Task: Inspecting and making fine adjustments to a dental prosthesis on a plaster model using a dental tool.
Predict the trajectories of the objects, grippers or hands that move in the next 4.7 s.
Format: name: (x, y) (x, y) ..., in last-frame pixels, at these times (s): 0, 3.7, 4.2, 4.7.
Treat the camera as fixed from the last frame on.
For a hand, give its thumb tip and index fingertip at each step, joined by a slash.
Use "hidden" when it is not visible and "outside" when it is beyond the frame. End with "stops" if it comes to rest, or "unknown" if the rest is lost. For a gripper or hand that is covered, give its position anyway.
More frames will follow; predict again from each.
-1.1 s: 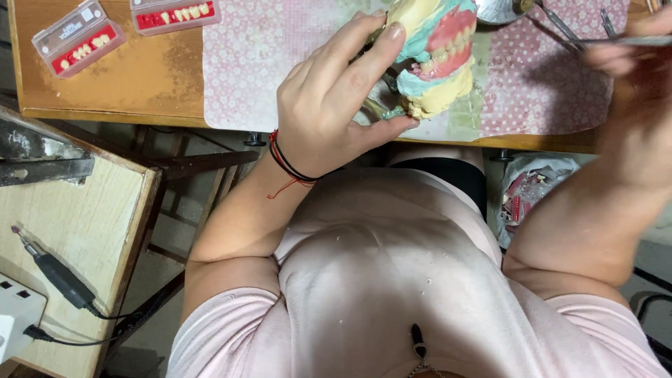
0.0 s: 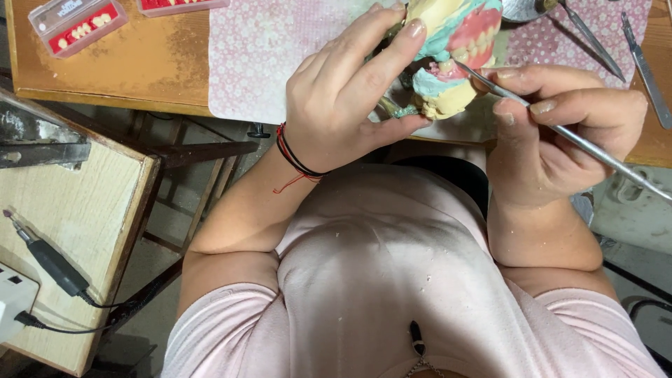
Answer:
pointed metal carving tool: (556, 128) hidden outside hidden
left hand: (424, 122)/(415, 31) (435, 122)/(408, 37) (433, 122)/(406, 36) (424, 138)/(407, 42)

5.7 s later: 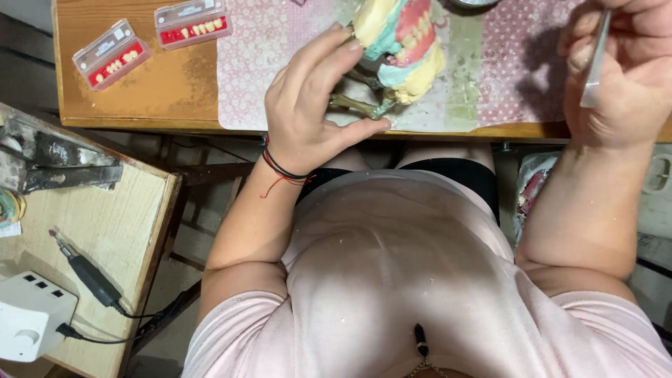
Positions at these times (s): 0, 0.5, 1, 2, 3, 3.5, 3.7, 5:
denture on plaster model in articulator: (401, 47) (397, 40) (399, 39) (403, 35) (406, 43) (400, 45) (398, 42) outside
double-ended metal wax spatula: (598, 50) outside outside outside outside hidden hidden (501, 37)
left hand: (392, 118)/(355, 49) (393, 119)/(352, 35) (396, 119)/(362, 45) (400, 115)/(362, 43) (399, 122)/(367, 48) (391, 115)/(369, 63) (389, 112)/(368, 63) (370, 5)/outside
right hand: (577, 29)/(596, 20) outside outside outside outside outside outside (503, 82)/(478, 59)

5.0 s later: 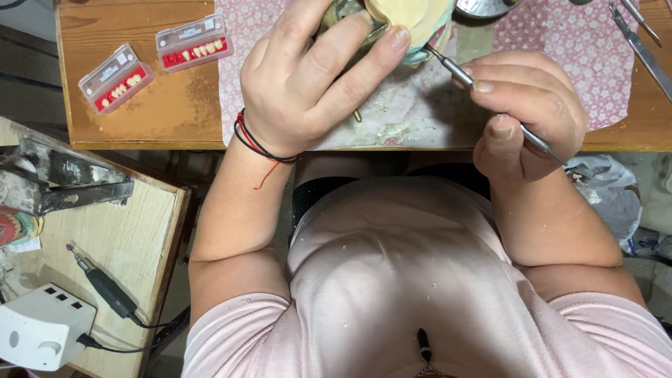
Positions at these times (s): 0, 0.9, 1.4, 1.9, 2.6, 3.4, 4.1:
denture on plaster model in articulator: (410, 23) (413, 30) (410, 33) (406, 34) (419, 40) (407, 43) (395, 41)
double-ended metal wax spatula: (496, 103) (513, 96) (528, 91) (479, 114) (523, 69) (564, 105) (425, 115)
left hand: (365, 42)/(396, 36) (381, 79)/(392, 42) (375, 96)/(383, 39) (369, 60)/(392, 39) (373, 52)/(406, 45) (368, 68)/(391, 39) (350, 54)/(383, 29)
right hand: (505, 121)/(480, 91) (535, 109)/(505, 93) (549, 103)/(526, 88) (482, 129)/(464, 110) (490, 65)/(468, 69) (595, 109)/(545, 102) (421, 136)/(415, 104)

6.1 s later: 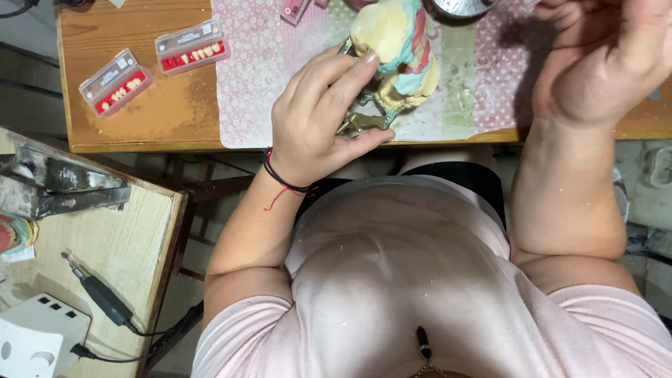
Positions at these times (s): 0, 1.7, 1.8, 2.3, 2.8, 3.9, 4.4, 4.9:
double-ended metal wax spatula: hidden hidden hidden (501, 67) (496, 63) outside (503, 60) (501, 63)
left hand: (393, 130)/(370, 61) (395, 112)/(358, 57) (396, 112)/(358, 57) (389, 115)/(353, 58) (388, 111)/(353, 58) (391, 109)/(357, 63) (389, 111)/(355, 63) (388, 115)/(355, 63)

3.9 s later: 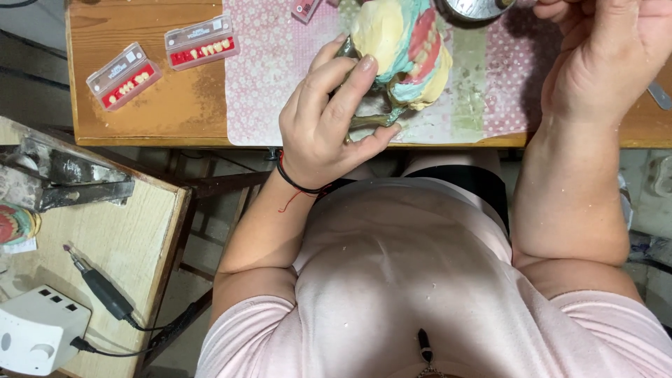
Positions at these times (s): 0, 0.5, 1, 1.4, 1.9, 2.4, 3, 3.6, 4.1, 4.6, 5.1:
double-ended metal wax spatula: (546, 2) (513, 68) (511, 71) (506, 96) (501, 110) (513, 72) (500, 71) hidden hidden (523, 71) (516, 87)
left hand: (399, 113)/(368, 66) (397, 115)/(366, 66) (397, 119)/(366, 66) (394, 117)/(368, 66) (395, 111)/(376, 68) (397, 117)/(369, 72) (401, 123)/(369, 78) (400, 124)/(360, 72) (396, 118)/(354, 62) stops
right hand: outside (550, 50)/(525, 59) (542, 64)/(523, 63) (528, 97)/(510, 93) (516, 118)/(503, 109) (548, 59)/(525, 66) (537, 52)/(512, 58) outside unknown

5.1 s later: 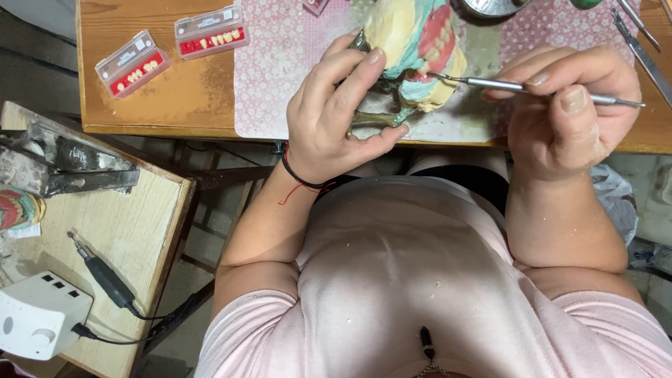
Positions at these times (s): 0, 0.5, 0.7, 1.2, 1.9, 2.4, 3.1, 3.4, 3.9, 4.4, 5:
denture on plaster model in articulator: (417, 50) (418, 52) (418, 55) (420, 58) (415, 55) (430, 90) (437, 81) (434, 82) (424, 83) (394, 68) (357, 50)
double-ended metal wax spatula: (536, 89) (541, 96) (539, 81) (537, 57) (531, 52) (525, 46) (555, 58) (553, 59) (533, 54) (620, 57) hidden
left hand: (405, 117)/(374, 59) (407, 119)/(376, 62) (408, 120)/(375, 65) (409, 131)/(371, 66) (407, 128)/(362, 63) (396, 163)/(379, 79) (417, 130)/(400, 21) (435, 116)/(414, 12) (435, 119)/(411, 18) (415, 125)/(371, 9) (387, 101)/outside
right hand: (564, 88)/(539, 86) (572, 97)/(545, 93) (577, 71)/(549, 74) (584, 39)/(554, 44) outside/(609, 13) (447, 152)/(515, 65) (421, 141)/(528, 100) (416, 149)/(516, 107) (416, 143)/(503, 100) (575, 66)/(595, 51) outside

